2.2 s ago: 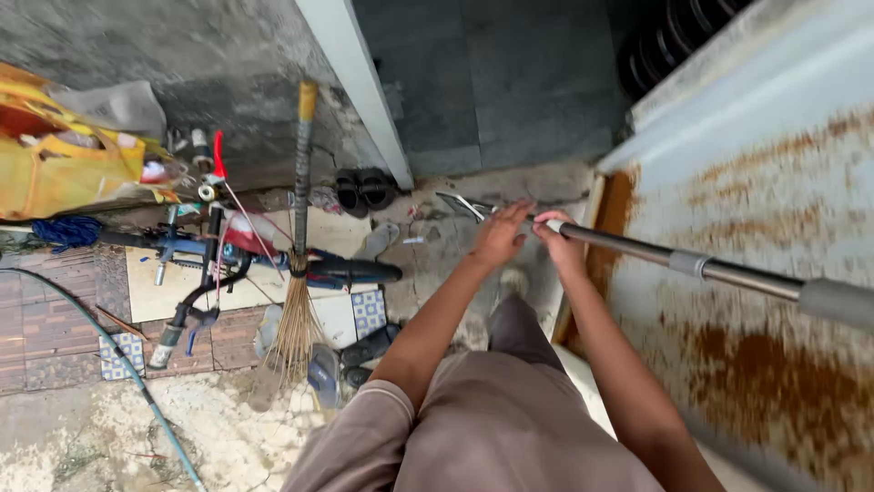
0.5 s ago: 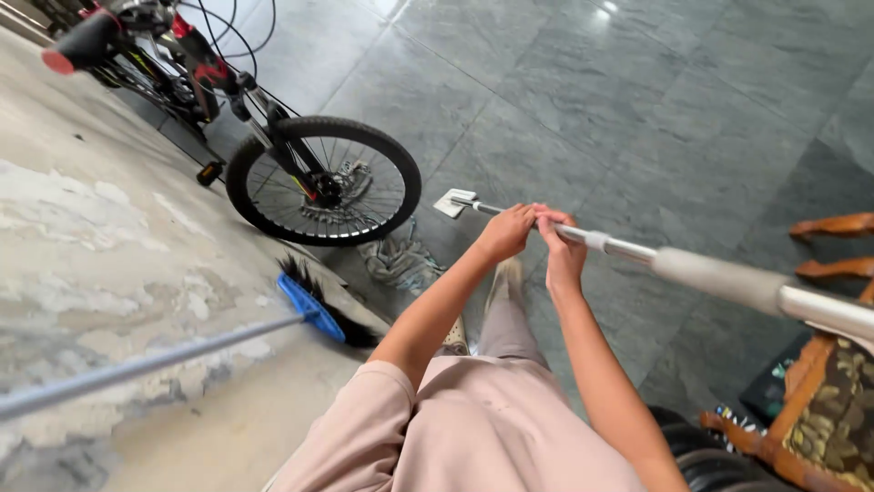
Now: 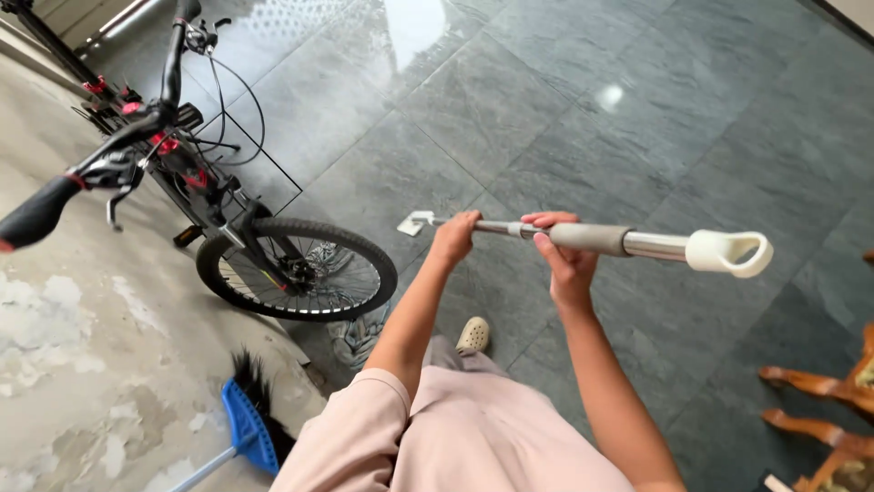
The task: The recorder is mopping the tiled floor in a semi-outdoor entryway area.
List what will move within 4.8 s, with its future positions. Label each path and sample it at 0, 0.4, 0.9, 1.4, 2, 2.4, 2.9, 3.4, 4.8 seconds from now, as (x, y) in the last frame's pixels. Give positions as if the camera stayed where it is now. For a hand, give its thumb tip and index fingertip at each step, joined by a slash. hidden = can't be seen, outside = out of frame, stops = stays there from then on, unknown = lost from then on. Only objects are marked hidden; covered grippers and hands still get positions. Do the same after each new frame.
flat mop with metal handle and white head: (516, 230) (442, 87) outside outside outside outside outside outside outside
left hand: (466, 228)/(477, 220) (405, 126)/(411, 110) outside outside outside outside outside outside outside
right hand: (538, 236)/(541, 226) (480, 42)/(485, 23) outside outside outside outside outside outside outside

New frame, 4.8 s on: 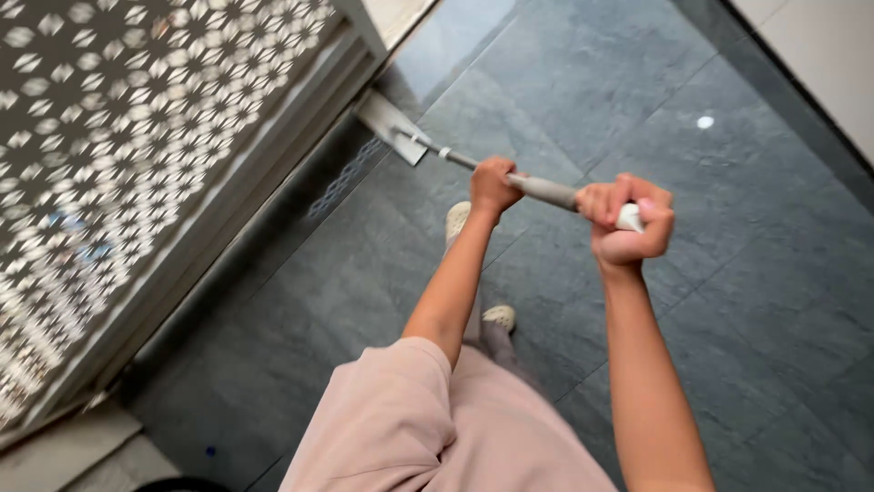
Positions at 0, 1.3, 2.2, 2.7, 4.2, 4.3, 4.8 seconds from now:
flat mop with metal handle and white head: (516, 182) outside (493, 261) (667, 134) (598, 330) (646, 319) outside
left hand: (526, 177)/(513, 179) (680, 44)/(663, 35) (484, 257)/(480, 256) (648, 139)/(639, 140) (569, 304)/(562, 310) (611, 285)/(601, 295) (830, 192)/(815, 189)
right hand: (643, 205)/(624, 220) (746, 3)/(714, 39) (616, 232)/(596, 258) outside/(841, 206) (766, 374)/(746, 388) outside/(846, 395) outside

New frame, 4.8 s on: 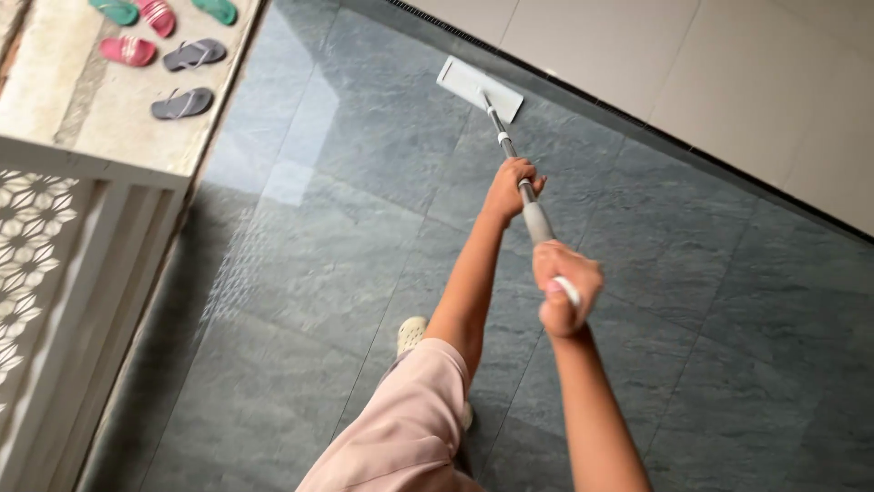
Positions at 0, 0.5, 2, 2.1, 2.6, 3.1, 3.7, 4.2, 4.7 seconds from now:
flat mop with metal handle and white head: (526, 189) (548, 253) (638, 290) (635, 262) (642, 325) outside outside (706, 452) (793, 477)
left hand: (539, 182)/(528, 183) (556, 227)/(548, 226) (630, 264)/(615, 258) (625, 254)/(623, 225) (639, 289)/(617, 286) outside outside (660, 421)/(684, 388) (626, 410)/(646, 382)
right hand: (550, 280)/(554, 286) (694, 319)/(665, 336) (708, 426)/(694, 415) (675, 371)/(675, 365) (725, 437)/(716, 433) outside outside outside outside

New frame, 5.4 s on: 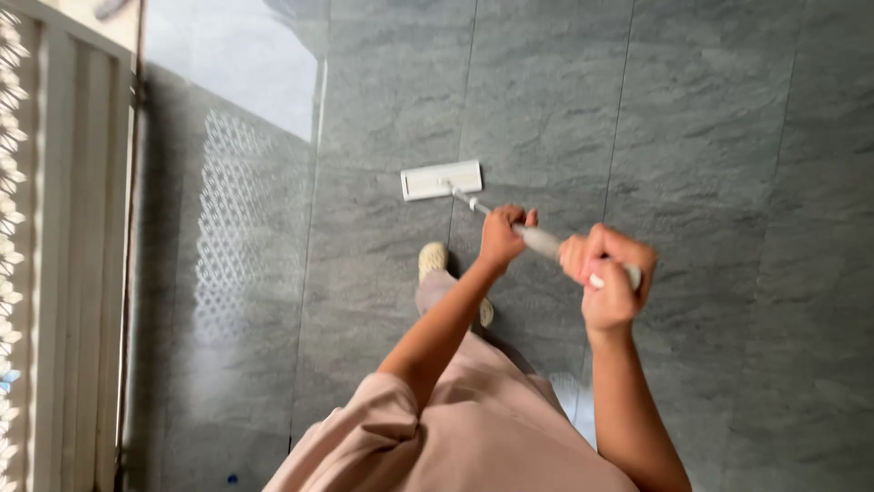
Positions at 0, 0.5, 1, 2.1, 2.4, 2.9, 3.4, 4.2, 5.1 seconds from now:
flat mop with metal handle and white head: (520, 230) (547, 156) outside (658, 309) (663, 280) (662, 3) outside (702, 353) outside
left hand: (536, 213)/(523, 223) (555, 147)/(545, 164) outside (658, 294)/(635, 298) (657, 260)/(636, 273) (653, 43)/(650, 29) (599, 53)/(597, 22) (683, 341)/(664, 335) (661, 51)/(664, 8)
right hand: (595, 265)/(602, 278) (591, 209)/(600, 216) outside (726, 396)/(729, 405) (725, 370)/(715, 379) (677, 42)/(677, 57) outside (791, 470)/(790, 490) outside/(777, 10)

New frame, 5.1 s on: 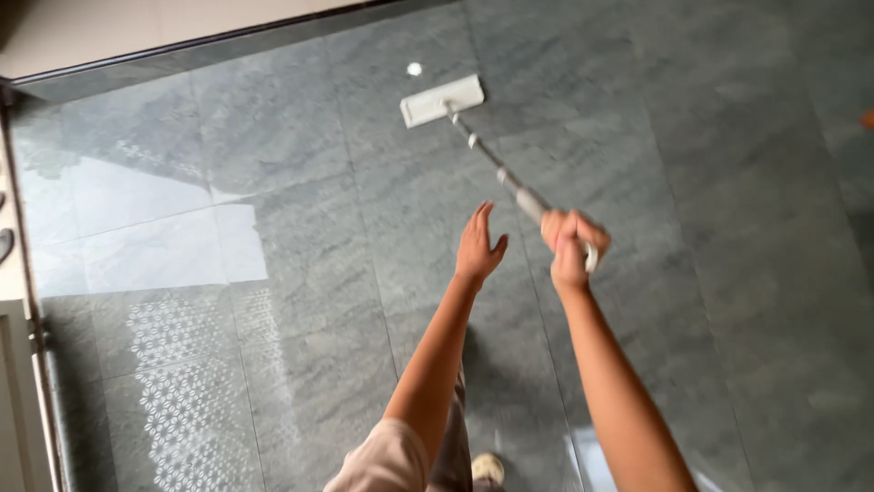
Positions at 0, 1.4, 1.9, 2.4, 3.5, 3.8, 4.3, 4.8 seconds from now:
flat mop with metal handle and white head: (504, 176) outside (328, 349) (178, 100) outside outside (21, 227) (4, 171)
left hand: (505, 235)/(489, 202) outside (371, 329)/(366, 318) (246, 285)/(241, 262) outside (261, 472)/(256, 480) (151, 305)/(130, 282) (132, 317)/(118, 301)
right hand: (563, 232)/(572, 246) outside (327, 461)/(338, 464) (204, 111)/(230, 133) outside outside (60, 266)/(83, 281) (30, 192)/(49, 203)

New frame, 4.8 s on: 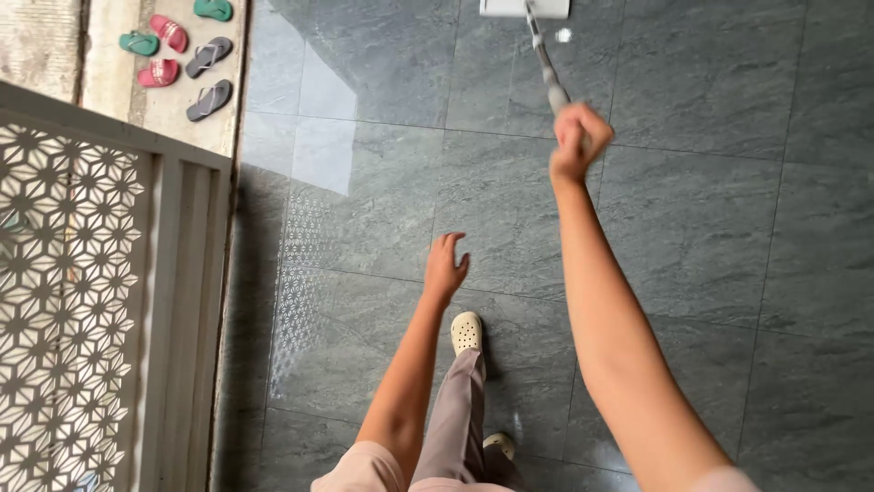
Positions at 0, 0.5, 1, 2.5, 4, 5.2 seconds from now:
flat mop with metal handle and white head: (549, 75) (545, 467) outside (300, 106) (122, 326) (156, 275)
left hand: (467, 255)/(461, 233) (567, 427)/(556, 403) outside (337, 228)/(329, 199) (274, 303)/(249, 269) (240, 266)/(238, 254)
right hand: (569, 112)/(568, 129) outside outside (344, 163)/(355, 174) (156, 412)/(166, 414) (50, 387)/(55, 387)

